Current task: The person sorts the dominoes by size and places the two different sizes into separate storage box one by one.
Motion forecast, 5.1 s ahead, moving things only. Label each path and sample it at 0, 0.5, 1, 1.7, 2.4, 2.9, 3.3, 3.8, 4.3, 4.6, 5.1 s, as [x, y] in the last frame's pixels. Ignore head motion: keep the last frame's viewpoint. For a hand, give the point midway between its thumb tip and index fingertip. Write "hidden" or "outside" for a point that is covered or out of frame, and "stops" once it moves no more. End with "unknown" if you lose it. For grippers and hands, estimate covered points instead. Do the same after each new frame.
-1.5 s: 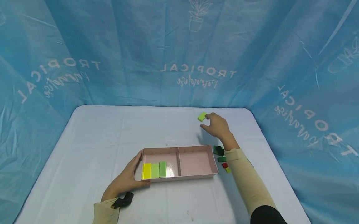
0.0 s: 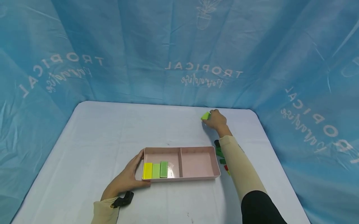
large light green domino: [206, 116] [206, 117] [207, 119] [209, 123] [203, 142] [192, 154] [181, 161] [175, 164] [174, 168] stops
right hand: [208, 116] [208, 117] [208, 120] [210, 124] [204, 144] [193, 155] [181, 161] [174, 167] [174, 170] stops

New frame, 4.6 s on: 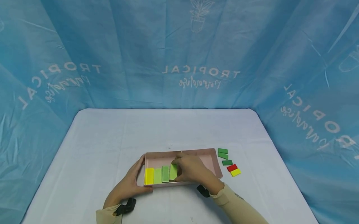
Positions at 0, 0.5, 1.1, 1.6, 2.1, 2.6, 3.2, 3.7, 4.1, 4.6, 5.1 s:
right hand: [174, 174] [173, 175] [174, 176] [174, 176] [174, 164] [189, 160] [209, 161] [217, 162] [226, 162] [234, 167] [238, 172]

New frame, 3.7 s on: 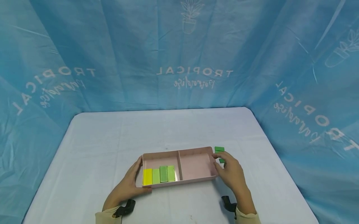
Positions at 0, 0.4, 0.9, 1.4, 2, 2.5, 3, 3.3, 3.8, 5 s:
small yellow domino: [233, 169] [233, 169] [233, 169] [233, 169] [233, 169] [235, 169] [229, 160] [224, 156] [214, 157] [188, 165]
right hand: [214, 160] [222, 160] [230, 164] [234, 169] [234, 172] [237, 171] [231, 161] [225, 157] [216, 158] [189, 166]

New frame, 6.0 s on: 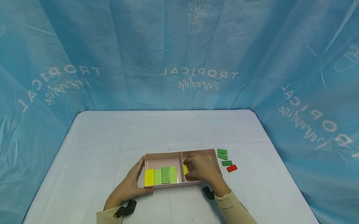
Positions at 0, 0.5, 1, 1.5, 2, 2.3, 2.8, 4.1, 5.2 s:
small red domino: [232, 169] [232, 169] [232, 169] [232, 169] [232, 169] [232, 169] [232, 169] [232, 168] [230, 160]
right hand: [185, 170] [185, 171] [185, 172] [187, 165] [204, 159] [212, 158] [223, 160] [235, 171] [232, 161]

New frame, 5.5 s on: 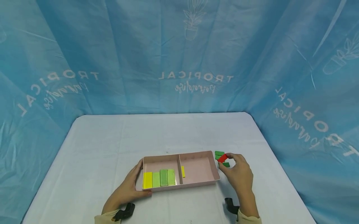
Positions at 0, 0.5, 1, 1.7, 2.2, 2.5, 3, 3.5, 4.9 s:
small red domino: [223, 158] [210, 159] [196, 164] [189, 169] stops
right hand: [224, 159] [212, 161] [198, 165] [190, 171] [189, 171] [187, 172] [187, 172] [190, 168] [212, 158]

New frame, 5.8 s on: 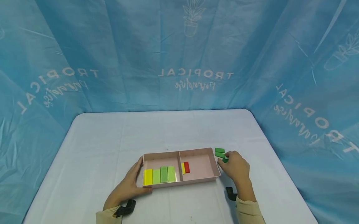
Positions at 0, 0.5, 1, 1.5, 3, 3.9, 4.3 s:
small dark green domino: [225, 161] [225, 161] [225, 161] [225, 159] [199, 161] [192, 165] [191, 166]
right hand: [224, 159] [225, 164] [226, 166] [226, 161] [199, 162] [192, 167] [191, 168]

